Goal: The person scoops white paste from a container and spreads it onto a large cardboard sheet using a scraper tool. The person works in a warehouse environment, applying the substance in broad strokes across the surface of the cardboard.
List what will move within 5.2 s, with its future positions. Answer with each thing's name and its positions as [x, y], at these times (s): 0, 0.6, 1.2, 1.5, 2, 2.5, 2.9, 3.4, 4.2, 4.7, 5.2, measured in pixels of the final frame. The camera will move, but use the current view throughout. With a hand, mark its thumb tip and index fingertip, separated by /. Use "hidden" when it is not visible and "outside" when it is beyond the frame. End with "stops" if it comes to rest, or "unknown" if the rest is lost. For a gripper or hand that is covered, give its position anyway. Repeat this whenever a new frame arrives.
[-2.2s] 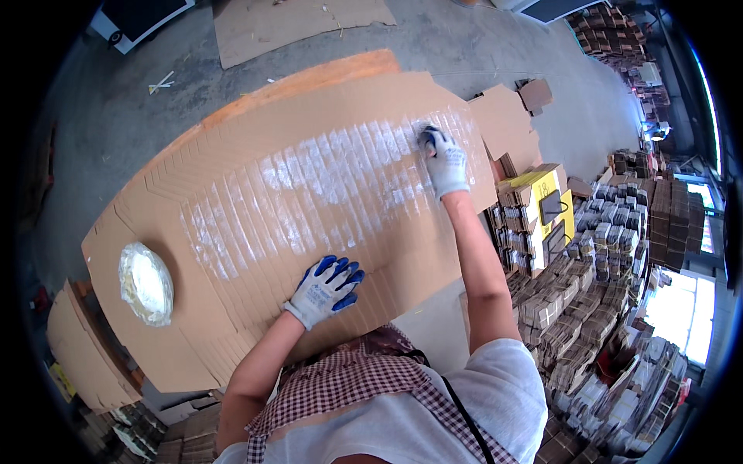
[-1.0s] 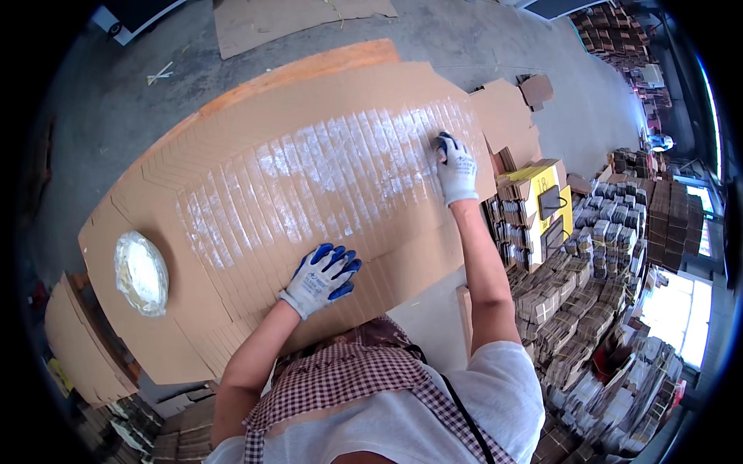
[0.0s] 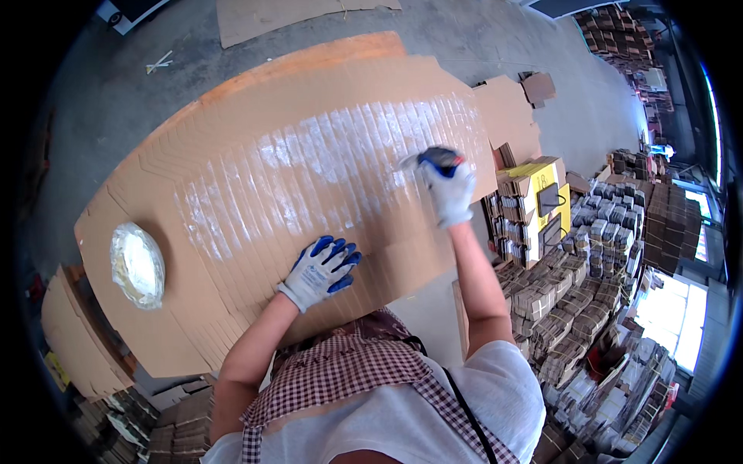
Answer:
paste brush with red-tipped handle: [434, 158] [457, 194] [468, 187] [498, 179] [493, 170] [503, 174] [514, 171] [467, 165] [427, 176] [302, 251] [293, 249]
left hand: [351, 277]/[357, 256] [350, 275]/[357, 255] [348, 277]/[355, 254] [348, 278]/[356, 255] [397, 278]/[406, 250] unknown
right hand: [423, 161]/[432, 152] [443, 196]/[457, 187] [458, 188]/[471, 182] [491, 176]/[502, 174] [486, 168]/[496, 167] [493, 173]/[503, 171] [504, 170]/[514, 168] [460, 169]/[472, 160] [420, 183]/[426, 171] [300, 257]/[311, 240] [289, 254]/[302, 238]

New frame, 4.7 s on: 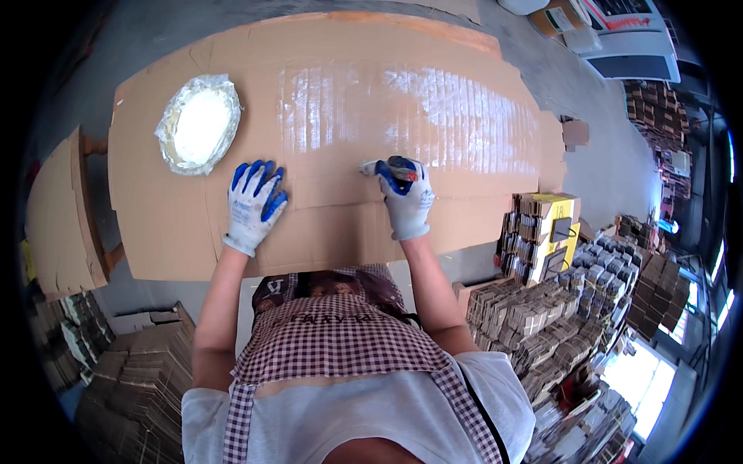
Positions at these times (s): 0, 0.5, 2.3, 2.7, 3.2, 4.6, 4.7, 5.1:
paste brush with red-tipped handle: [390, 169] [382, 165] [221, 103] [247, 100] [329, 149] [309, 149] [298, 145] [298, 139]
right hand: [387, 174]/[403, 162] [376, 168]/[394, 158] [213, 108]/[225, 97] [263, 79]/[258, 89] [322, 153]/[334, 140] [302, 161]/[317, 139] [287, 158]/[300, 135] [287, 151]/[299, 130]

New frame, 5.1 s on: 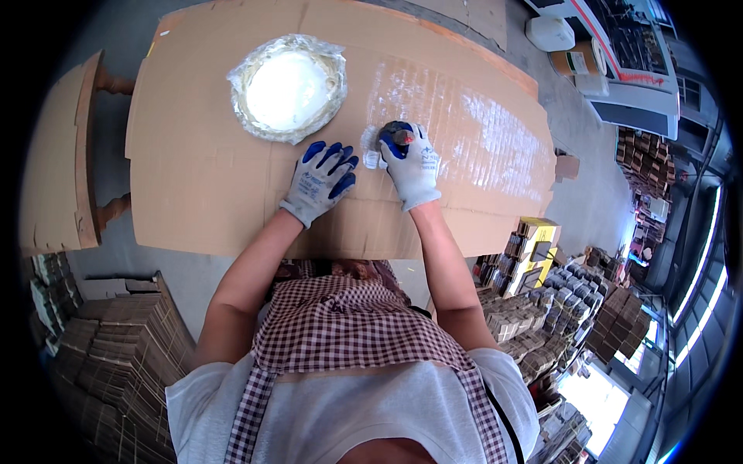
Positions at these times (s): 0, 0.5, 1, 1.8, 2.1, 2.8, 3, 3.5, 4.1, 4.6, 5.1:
paste brush with red-tipped handle: [392, 136] [384, 158] [434, 162] [466, 179] [411, 168] [413, 128] [399, 116] [397, 93] [398, 66] [404, 48] [412, 63]
right hand: [380, 143]/[394, 127] [373, 167]/[387, 148] [416, 165]/[432, 152] [454, 179]/[472, 172] [399, 173]/[416, 160] [401, 135]/[416, 118] [385, 126]/[399, 110] [389, 102]/[402, 86] [390, 74]/[402, 60] [393, 55]/[407, 43] [397, 68]/[414, 60]

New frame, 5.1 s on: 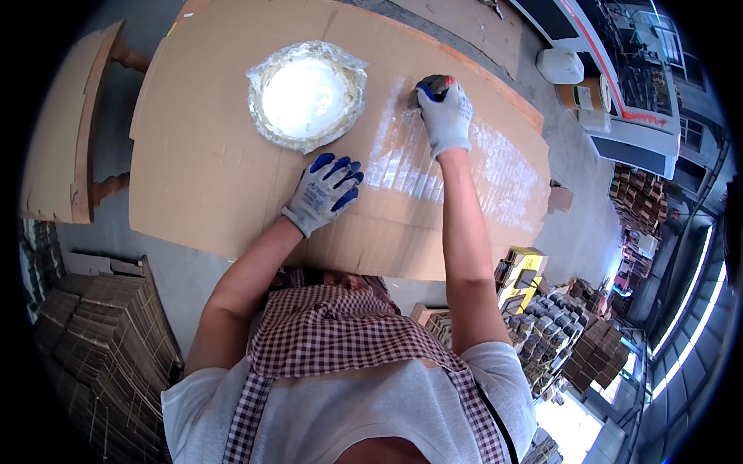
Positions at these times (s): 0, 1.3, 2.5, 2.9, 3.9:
paste brush with red-tipped handle: [431, 88] [423, 186] [433, 161] [425, 136] [415, 197]
right hand: [415, 91]/[432, 85] [415, 191]/[427, 179] [421, 164]/[442, 153] [411, 138]/[433, 125] [407, 201]/[427, 188]

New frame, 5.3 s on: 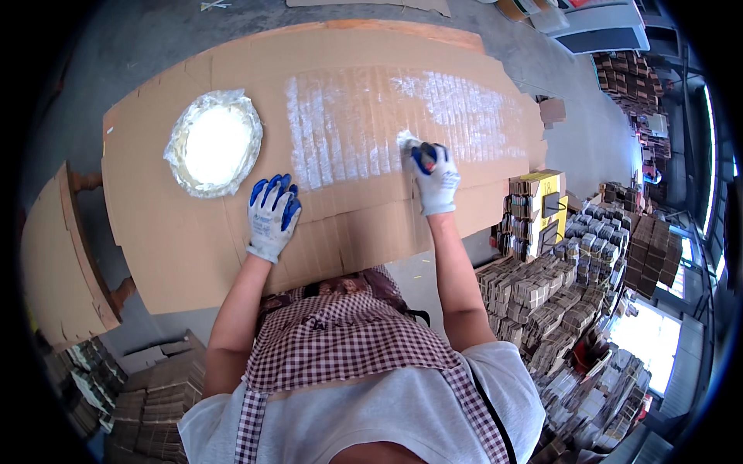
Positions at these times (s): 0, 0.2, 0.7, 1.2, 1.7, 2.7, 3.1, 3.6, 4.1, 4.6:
paste brush with red-tipped handle: [418, 152] [403, 148] [403, 134] [416, 111] [417, 95] [408, 87] [430, 88] [422, 139] [443, 163] [416, 190]
left hand: [296, 205]/[294, 190] [296, 205]/[294, 189] [298, 205]/[294, 192] [297, 205]/[294, 191] [296, 205]/[293, 192] [297, 206]/[295, 192] [296, 206]/[295, 193] [295, 206]/[294, 191] [295, 206]/[294, 191] [380, 245]/[383, 221]
right hand: [408, 158]/[424, 145] [393, 152]/[410, 140] [399, 142]/[411, 128] [401, 117]/[416, 103] [417, 92]/[421, 88] [404, 94]/[411, 84] [417, 92]/[432, 84] [415, 143]/[428, 131] [443, 170]/[448, 155] [409, 198]/[415, 180]

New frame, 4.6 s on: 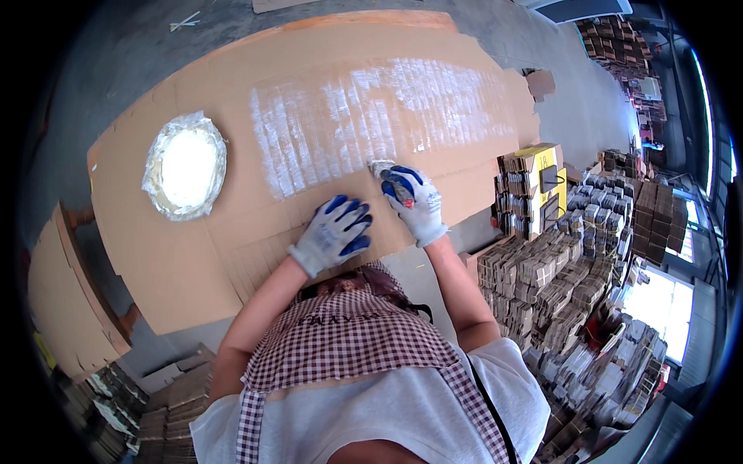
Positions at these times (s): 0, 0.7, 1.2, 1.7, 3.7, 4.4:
paste brush with red-tipped handle: [394, 183] [421, 170] [393, 184] [361, 194] [468, 135] [461, 134]
left hand: [363, 244]/[364, 219] [372, 223]/[375, 203] [372, 222]/[373, 202] [373, 219]/[371, 200] [403, 216]/[409, 190] [404, 217]/[408, 190]
right hand: [388, 193]/[391, 174] [421, 179]/[419, 161] [390, 193]/[390, 174] [370, 207]/[361, 184] [459, 141]/[467, 130] [456, 138]/[463, 127]

